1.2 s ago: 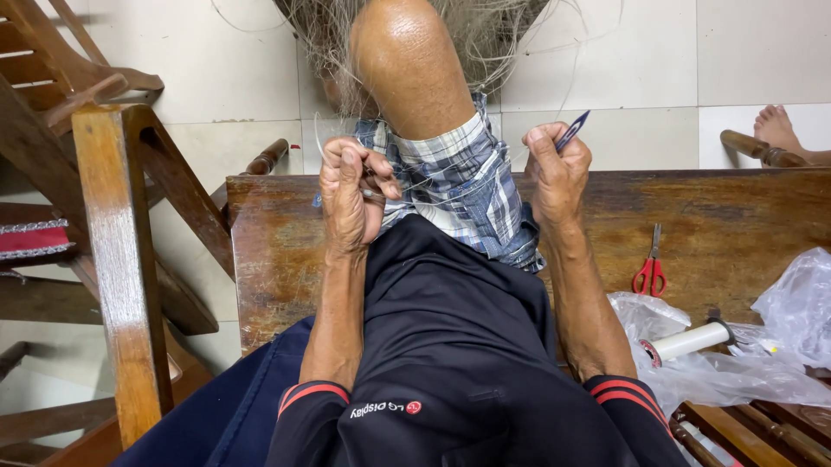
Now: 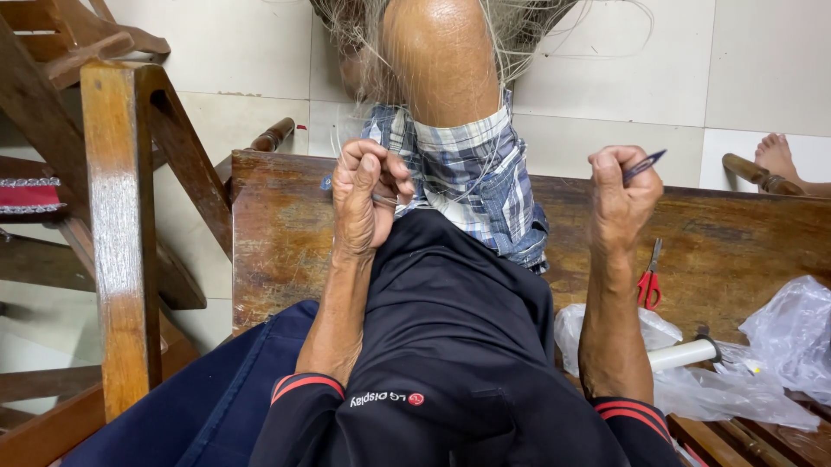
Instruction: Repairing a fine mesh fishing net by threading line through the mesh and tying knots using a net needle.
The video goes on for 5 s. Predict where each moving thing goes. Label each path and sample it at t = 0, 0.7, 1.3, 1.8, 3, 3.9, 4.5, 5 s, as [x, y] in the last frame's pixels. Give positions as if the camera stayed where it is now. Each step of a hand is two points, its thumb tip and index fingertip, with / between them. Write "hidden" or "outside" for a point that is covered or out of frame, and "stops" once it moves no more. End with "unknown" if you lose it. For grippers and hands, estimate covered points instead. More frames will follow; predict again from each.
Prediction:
dark blue net needle: [640, 166] [562, 208] [548, 204] [499, 230] [553, 240] [599, 224] [661, 196] [522, 304]
left hand: [371, 156]/[378, 153] [385, 176]/[390, 168] [394, 185]/[404, 181] [391, 190]/[404, 186] [378, 182]/[394, 177] [374, 178]/[389, 172] [387, 179]/[395, 169] [387, 179]/[396, 171]
right hand: [601, 149]/[594, 154] [520, 199]/[523, 192] [497, 205]/[498, 193] [458, 216]/[461, 216] [518, 217]/[525, 206] [568, 225]/[574, 214] [656, 193]/[639, 189] [538, 313]/[516, 268]

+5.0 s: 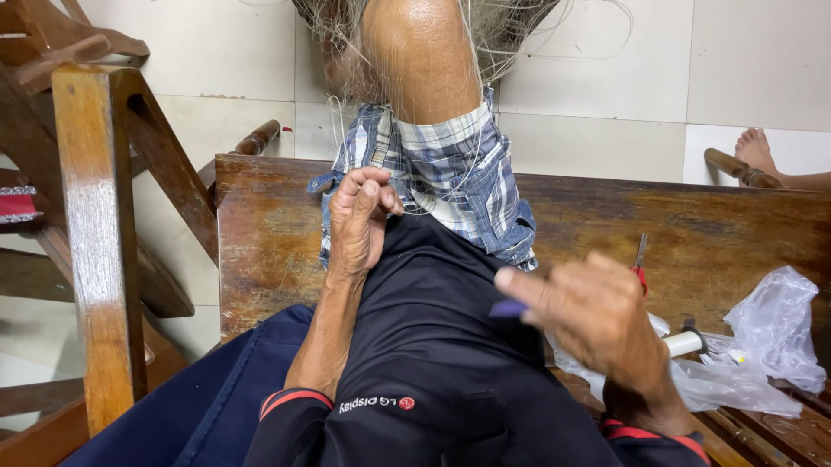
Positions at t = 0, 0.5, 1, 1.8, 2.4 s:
red-handled scissors: [640, 266] [640, 266] [640, 266] [637, 266] [602, 246]

